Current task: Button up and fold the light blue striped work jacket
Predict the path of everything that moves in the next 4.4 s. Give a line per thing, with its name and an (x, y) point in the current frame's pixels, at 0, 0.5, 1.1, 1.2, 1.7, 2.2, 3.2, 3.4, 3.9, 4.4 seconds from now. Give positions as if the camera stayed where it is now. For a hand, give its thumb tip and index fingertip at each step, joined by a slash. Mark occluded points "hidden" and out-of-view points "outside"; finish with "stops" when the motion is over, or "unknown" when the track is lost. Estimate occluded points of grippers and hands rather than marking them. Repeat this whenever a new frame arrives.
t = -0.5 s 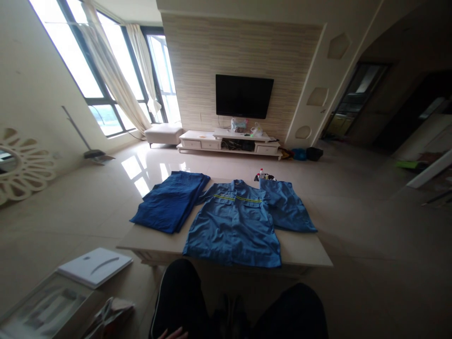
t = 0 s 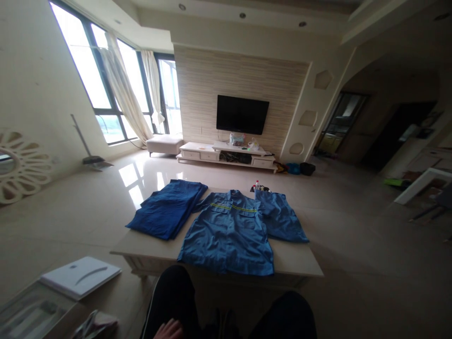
light blue work jacket with yellow stripes: (228, 231) (228, 231) (228, 221) (228, 222) (229, 220) (225, 220) (226, 208) (225, 209) (225, 208) (225, 215)

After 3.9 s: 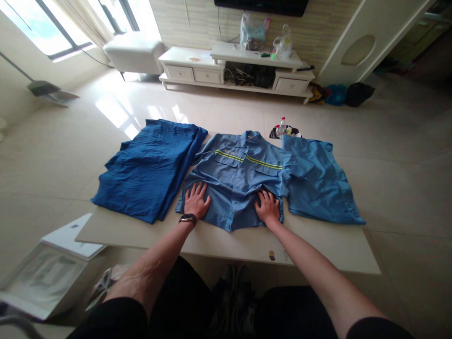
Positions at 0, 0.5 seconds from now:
light blue work jacket with yellow stripes: (238, 179) (239, 194)
left hand: (209, 196)/(206, 183) (209, 213)/(209, 199)
right hand: (257, 201)/(257, 193) (261, 217)/(258, 205)

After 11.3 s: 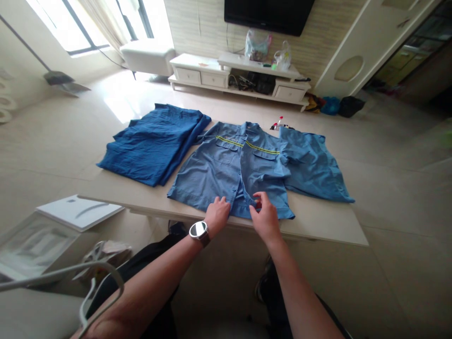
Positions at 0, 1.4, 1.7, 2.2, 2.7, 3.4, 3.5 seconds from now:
left hand: (226, 213)/(228, 213) (237, 207)/(241, 201) (236, 207)/(243, 200) stops
right hand: (252, 205)/(252, 197) (243, 206)/(241, 206) (245, 204)/(241, 206) (244, 207)/(243, 207) (245, 206)/(244, 209) stops

